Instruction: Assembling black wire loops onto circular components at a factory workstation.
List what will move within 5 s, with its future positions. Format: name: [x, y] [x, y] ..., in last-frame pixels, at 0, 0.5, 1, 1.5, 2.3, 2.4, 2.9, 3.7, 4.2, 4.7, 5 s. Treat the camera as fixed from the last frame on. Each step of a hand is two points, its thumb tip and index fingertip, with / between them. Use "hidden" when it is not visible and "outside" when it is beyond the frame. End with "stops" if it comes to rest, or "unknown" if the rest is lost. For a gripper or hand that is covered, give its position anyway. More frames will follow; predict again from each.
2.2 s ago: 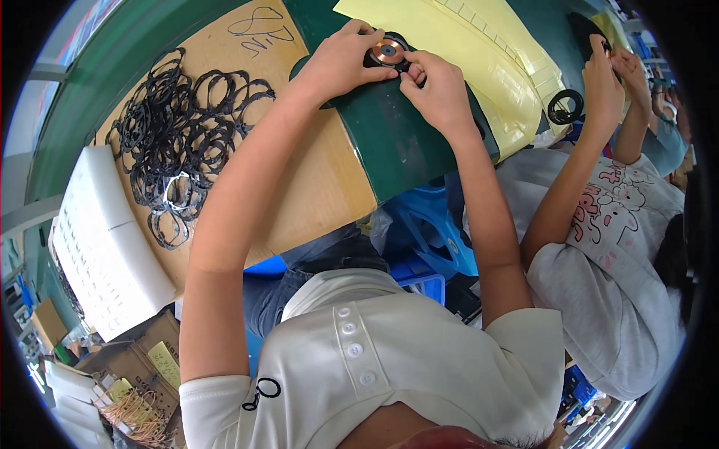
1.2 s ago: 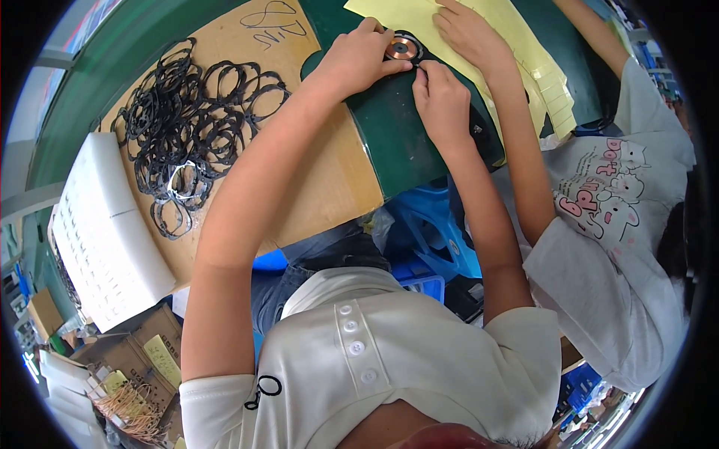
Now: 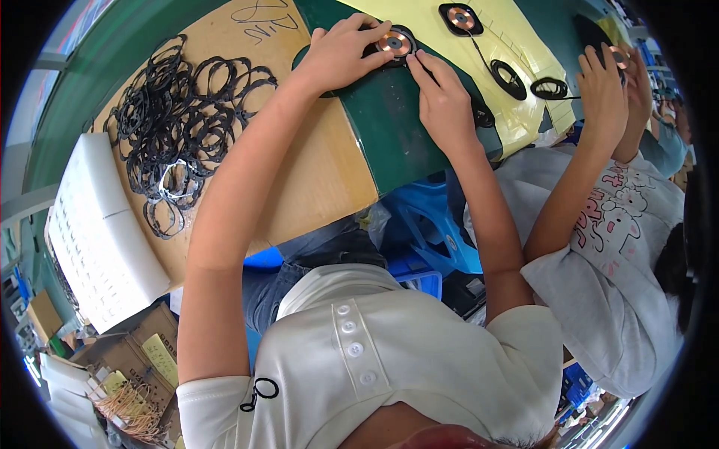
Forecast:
black charger housing with copper coil and cable: [394, 45] [396, 46] [396, 46] [369, 21] outside outside hidden hidden hidden hidden hidden
silver metal ring: hidden hidden hidden hidden hidden hidden hidden [110, 271] [184, 197] [194, 183] [215, 185]
black plastic loop frame: hidden hidden hidden hidden hidden hidden [278, 74] [284, 92] [271, 96] [257, 93] [229, 112]
left hand: [393, 59]/[387, 28] [392, 58]/[397, 27] [387, 57]/[389, 31] [338, 55]/[317, 12] [118, 316]/[112, 311] [118, 308]/[113, 303] [112, 314]/[107, 311] [114, 300]/[103, 282] [179, 219]/[175, 195] [184, 205]/[187, 181] [197, 199]/[205, 174]
right hand: [422, 84]/[409, 65] [427, 83]/[409, 56] [415, 65]/[393, 43] [383, 41]/[355, 25] outside outside outside [228, 103]/[221, 99] [226, 99]/[217, 93] [224, 131]/[215, 124] [224, 181]/[198, 153]

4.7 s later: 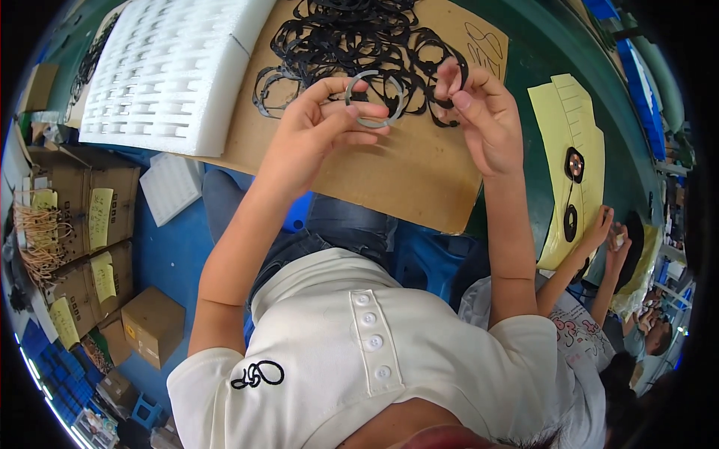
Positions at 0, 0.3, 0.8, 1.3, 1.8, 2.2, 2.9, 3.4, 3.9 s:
silver metal ring: [374, 99] [386, 117] [391, 121] [388, 115] [390, 115] [387, 119] [385, 119] [391, 110] [384, 108]
black plastic loop frame: [449, 90] [425, 80] [393, 117] [391, 109] [391, 112] [388, 116] [386, 118] [390, 109] [383, 106]
left hand: [350, 104]/[363, 90] [364, 111]/[379, 100] [365, 116]/[383, 104] [370, 124]/[387, 102] [365, 120]/[375, 94] [361, 112]/[373, 94] [362, 107]/[371, 86] [378, 136]/[375, 87] [378, 140]/[369, 79]
right hand: [452, 98]/[450, 87] [423, 126]/[431, 90] [399, 155]/[405, 67] [395, 147]/[400, 72] [419, 113]/[414, 87] [420, 115]/[411, 101] [413, 121]/[410, 115] [419, 114]/[419, 112] [408, 122]/[414, 118]

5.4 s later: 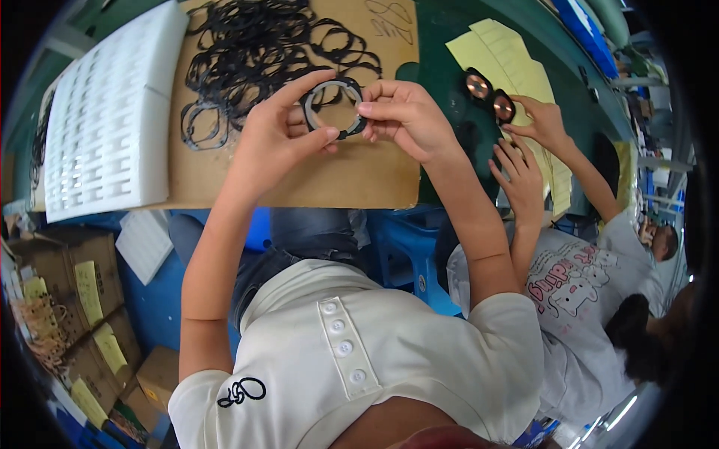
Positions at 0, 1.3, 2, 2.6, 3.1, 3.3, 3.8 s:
black charger housing with copper coil and cable: [477, 85] [459, 75] [457, 75] [419, 7] outside outside hidden
silver metal ring: [334, 109] [456, 77] [454, 76] [422, 8] hidden hidden hidden
black plastic loop frame: [334, 108] [456, 77] [454, 76] [422, 8] hidden hidden hidden
left hand: [330, 134]/[331, 79] [443, 82]/[448, 66] [446, 82]/[438, 74] [180, 107]/[175, 83] [77, 204]/[77, 194] [82, 186]/[86, 180] [58, 198]/[61, 196]
right hand: [362, 110]/[359, 106] [473, 84]/[470, 87] [458, 97]/[458, 70] [427, 22]/[416, 2] outside outside [362, 53]/[359, 49]

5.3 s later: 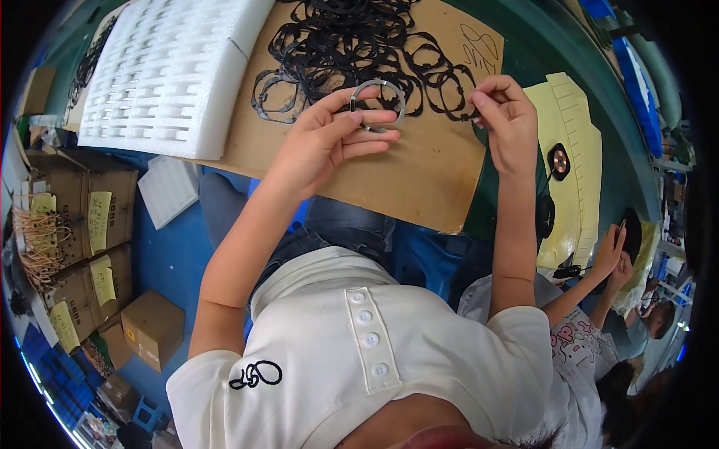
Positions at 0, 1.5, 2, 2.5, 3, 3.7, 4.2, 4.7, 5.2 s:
silver metal ring: [377, 106] [399, 109] [401, 111] [409, 110] [409, 111] [454, 113] [562, 162] [553, 161] [550, 157]
black plastic loop frame: [457, 93] [398, 111] [399, 113] [408, 111] [410, 112] [461, 114] [568, 163] [560, 162] [556, 159]
left hand: [356, 116]/[368, 90] [370, 106]/[392, 95] [372, 105]/[392, 94] [387, 124]/[386, 86] [399, 142]/[392, 82] [444, 138]/[458, 87] [545, 148]/[559, 139] [548, 150]/[555, 142] [545, 159]/[549, 146]
right hand: [471, 104]/[472, 98] [430, 112]/[429, 96] [427, 112]/[424, 99] [434, 114]/[428, 102] [423, 131]/[430, 95] [478, 121]/[474, 116] [562, 177]/[561, 175] [559, 171]/[558, 170] [555, 169]/[556, 171]

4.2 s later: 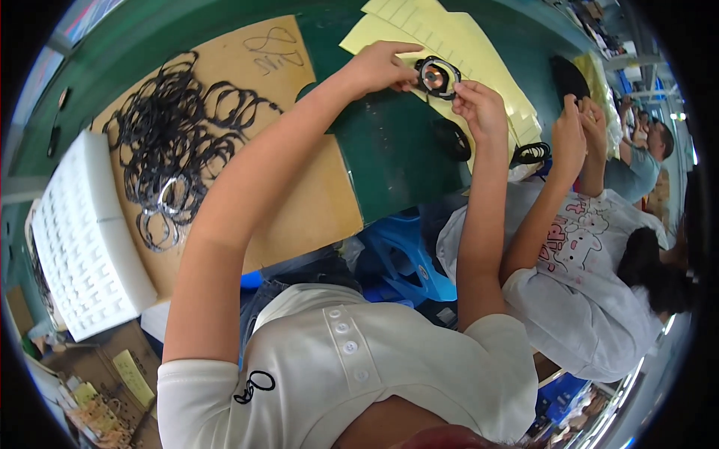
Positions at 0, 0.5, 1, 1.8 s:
left hand: [407, 79]/[418, 58] [417, 76]/[421, 62] [423, 85]/[419, 69] [424, 97]/[424, 71]
right hand: [449, 90]/[447, 89] [447, 84]/[445, 84] [441, 85]/[444, 86] [434, 87]/[444, 89]

